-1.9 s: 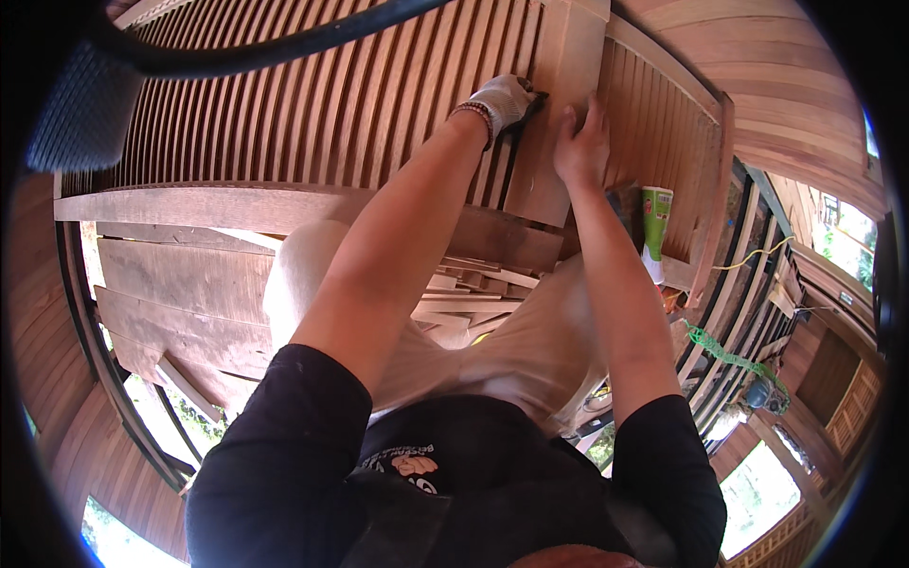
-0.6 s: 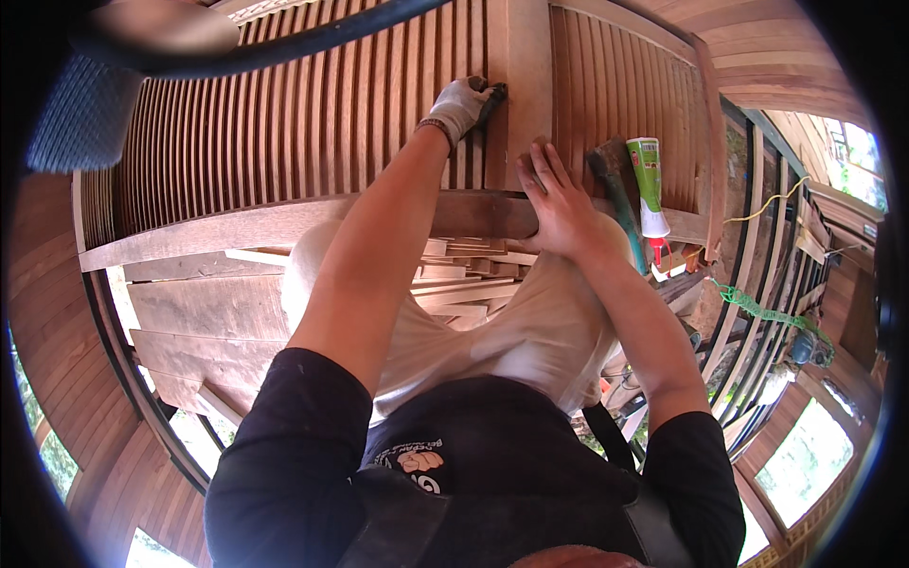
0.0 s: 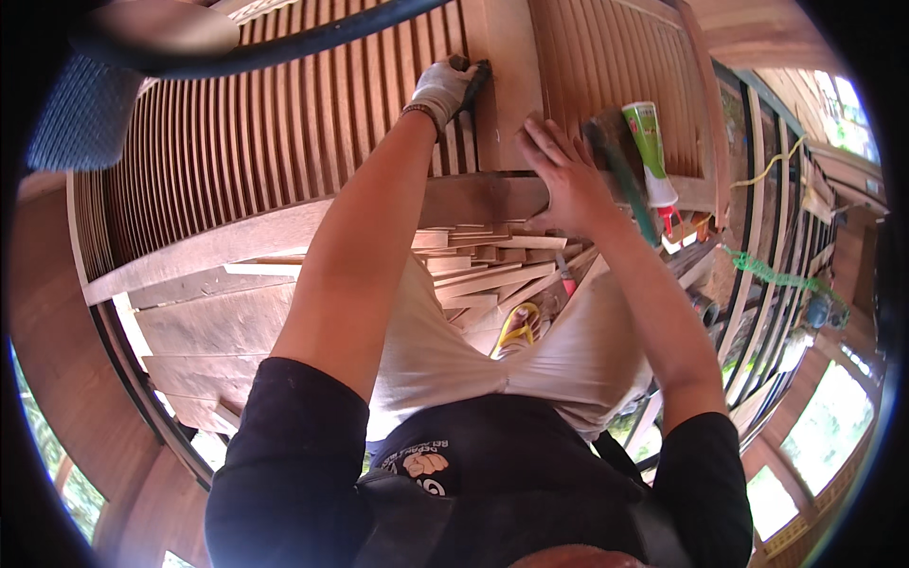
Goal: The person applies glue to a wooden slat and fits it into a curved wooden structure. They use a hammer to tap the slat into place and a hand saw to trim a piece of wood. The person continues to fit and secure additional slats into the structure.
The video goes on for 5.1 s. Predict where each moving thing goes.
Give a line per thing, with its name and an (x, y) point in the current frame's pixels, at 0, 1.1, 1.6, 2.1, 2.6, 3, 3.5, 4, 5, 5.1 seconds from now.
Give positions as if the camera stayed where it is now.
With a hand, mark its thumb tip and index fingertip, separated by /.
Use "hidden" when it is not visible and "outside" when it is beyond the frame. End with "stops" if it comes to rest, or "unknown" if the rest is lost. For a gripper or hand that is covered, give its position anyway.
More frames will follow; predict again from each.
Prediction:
thin wooden slat: (481, 74) (513, 80) (483, 57) (488, 60) (490, 57) (489, 54) (487, 54) (479, 55) (477, 65) (477, 65)
left hand: (485, 66)/(468, 67) (494, 72)/(465, 51) (523, 63)/(460, 39) (521, 60)/(462, 39) (527, 76)/(466, 49) (528, 83)/(466, 53) (523, 85)/(469, 66) (510, 78)/(465, 72) (491, 221)/(470, 140) (494, 222)/(478, 134)
right hand: (533, 221)/(529, 138) (521, 217)/(559, 161) (516, 216)/(556, 157) (519, 215)/(558, 159) (521, 216)/(559, 158) (519, 213)/(559, 157) (513, 210)/(562, 151) (506, 209)/(551, 148) stops

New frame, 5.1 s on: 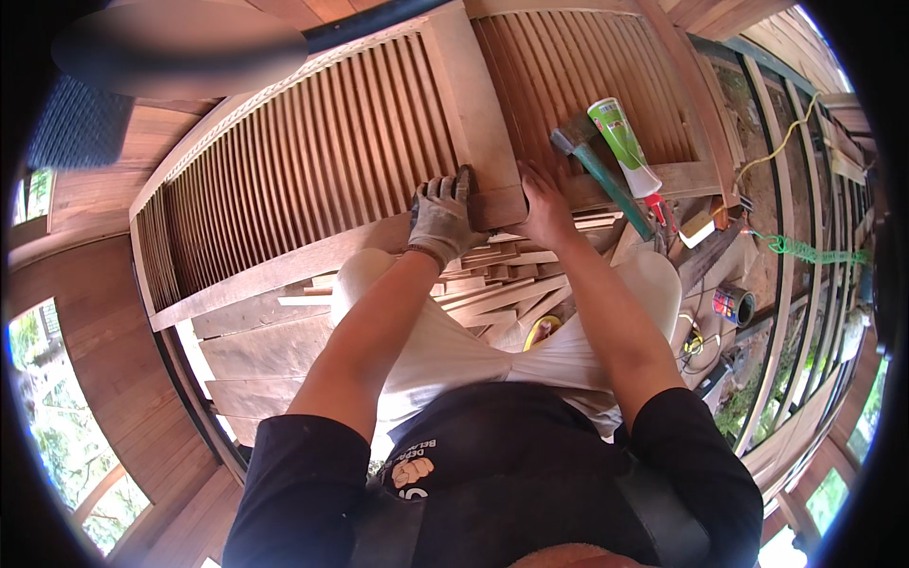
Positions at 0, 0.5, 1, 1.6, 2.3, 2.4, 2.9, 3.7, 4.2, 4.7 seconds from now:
left hand: (487, 239)/(458, 165) (456, 131)/(440, 132) (461, 139)/(442, 119) (454, 139)/(444, 118) (464, 141)/(445, 118) (467, 144)/(449, 124) (470, 184)/(451, 158) (464, 195)/(439, 167) (478, 222)/(488, 223) (489, 211)/(493, 223)
right hand: (503, 225)/(521, 164) (516, 144)/(522, 137) (488, 106)/(505, 121) (451, 95)/(499, 76) (457, 93)/(508, 68) (458, 93)/(508, 70) (448, 92)/(499, 72) (452, 125)/(499, 98) stops

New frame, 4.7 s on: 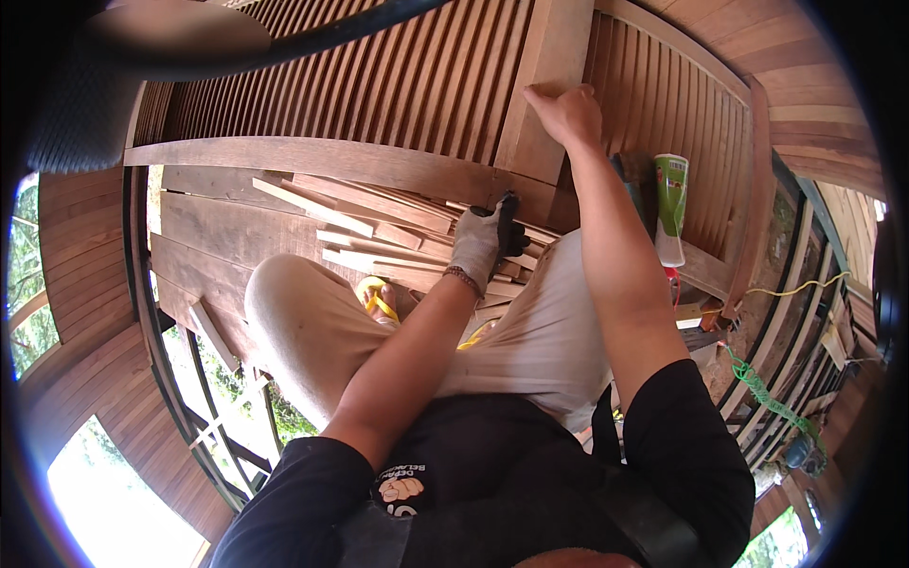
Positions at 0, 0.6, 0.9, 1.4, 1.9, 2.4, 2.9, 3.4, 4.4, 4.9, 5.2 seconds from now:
thin wooden slat: (524, 71) (524, 71) (524, 71) (524, 71) (524, 71) (527, 64) (533, 65) (516, 61) (499, 50) stops
left hand: (511, 195)/(507, 209) (512, 200)/(505, 218) (509, 195)/(515, 208) (504, 204)/(497, 219) (505, 220)/(493, 157) (514, 151)/(493, 118) (555, 105)/(515, 99) (522, 83)/(511, 96) (576, 94)/(543, 97) (584, 97)/(540, 93) (584, 97)/(544, 94)
right hand: (523, 91)/(585, 95) (526, 94)/(578, 102) (527, 98)/(583, 103) (550, 159)/(570, 154) (558, 162)/(565, 166) (552, 165)/(563, 159) (557, 168)/(563, 165) (554, 160)/(557, 157) (523, 171)/(574, 169) stops

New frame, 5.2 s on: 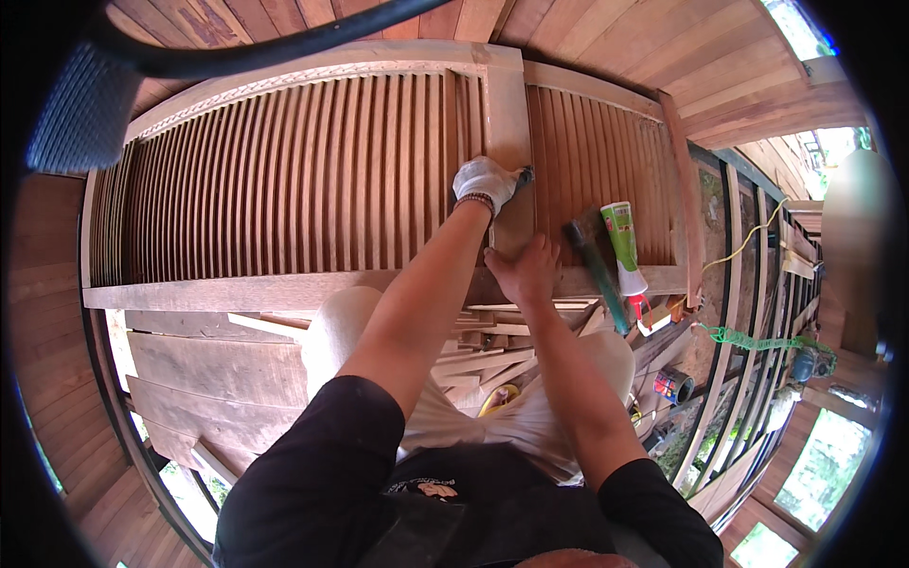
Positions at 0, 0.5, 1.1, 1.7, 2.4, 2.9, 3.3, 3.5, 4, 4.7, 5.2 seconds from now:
left hand: (527, 172)/(488, 176) (522, 165)/(483, 171) (529, 168)/(486, 170) (511, 164)/(467, 168) (501, 156)/(480, 153) (508, 162)/(474, 162) (524, 162)/(501, 166) (524, 168)/(487, 169) (521, 176)/(498, 168) (525, 164)/(490, 164) (515, 167)/(472, 181)
right hand: (489, 256)/(532, 239) (547, 257)/(551, 250) (549, 264)/(554, 253) (508, 288)/(536, 278) (570, 293)/(582, 287) (545, 279)/(552, 275) (542, 272)/(551, 268) (545, 273)/(551, 269) (553, 269)/(556, 267) (550, 275)/(550, 268) (537, 286)/(539, 270)

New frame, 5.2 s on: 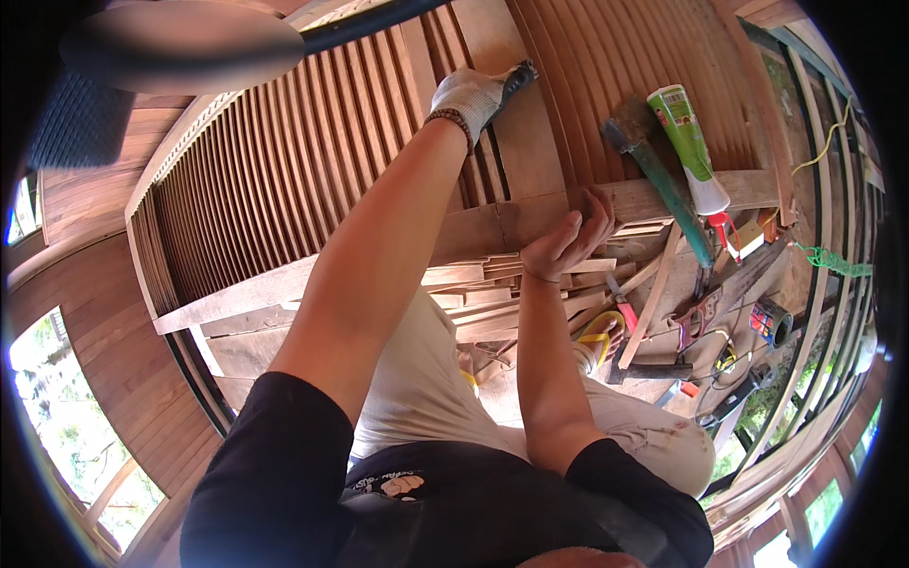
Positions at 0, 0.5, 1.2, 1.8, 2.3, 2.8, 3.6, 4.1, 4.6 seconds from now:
green-handled hammer: (659, 176) (659, 176) (637, 195) (614, 255) (644, 209) (636, 194) stops
left hand: (522, 69)/(482, 98) (536, 65)/(492, 82) (528, 88)/(493, 80) (539, 59)/(496, 77) (513, 69)/(496, 80) (529, 216)/(480, 177) (527, 249)/(502, 189) (528, 256)/(503, 193) (525, 261)/(502, 199)
right hand: (578, 213)/(582, 191) (589, 204)/(601, 190) (624, 204)/(649, 189) (610, 280)/(628, 270) (627, 221)/(645, 199) (569, 236)/(578, 207) (508, 145)/(562, 100) stops

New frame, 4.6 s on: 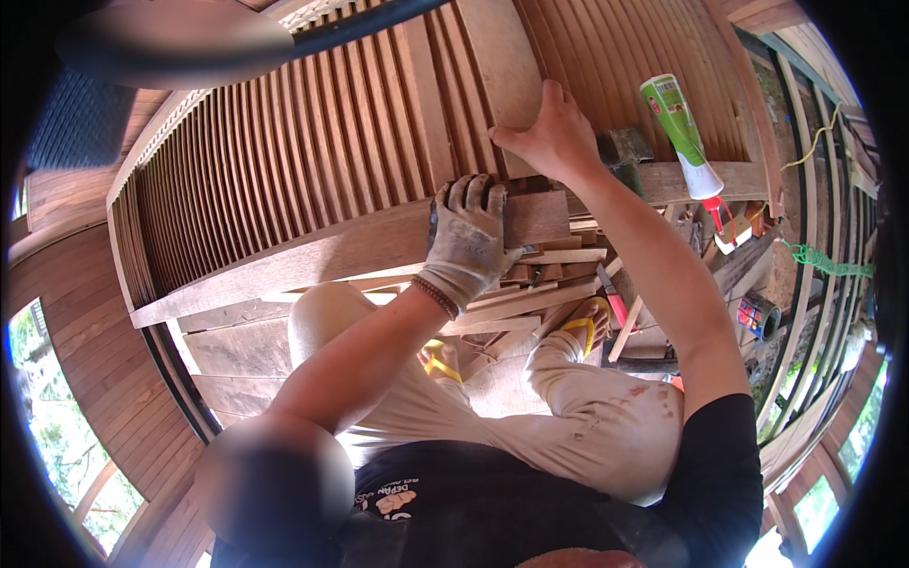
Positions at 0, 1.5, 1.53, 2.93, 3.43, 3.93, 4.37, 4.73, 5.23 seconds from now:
wide wooden board: (507, 71) (496, 51) (495, 49) (501, 52) (498, 45) (547, 91) (529, 188) (668, 241) (711, 459)
left hand: (516, 249)/(494, 186) (521, 248)/(497, 183) (521, 247)/(496, 182) (521, 234)/(492, 171) (522, 244)/(496, 181) (520, 190)/(504, 129) (494, 110)/(569, 94) (661, 237)/(671, 201) (662, 456)/(700, 416)
right hand: (498, 136)/(552, 86) (499, 137)/(544, 106) (499, 136)/(543, 105) (493, 130)/(544, 89) (504, 131)/(553, 90) (563, 243)/(602, 165) (755, 310)/(751, 301) (622, 390)/(628, 384) (677, 468)/(726, 443)

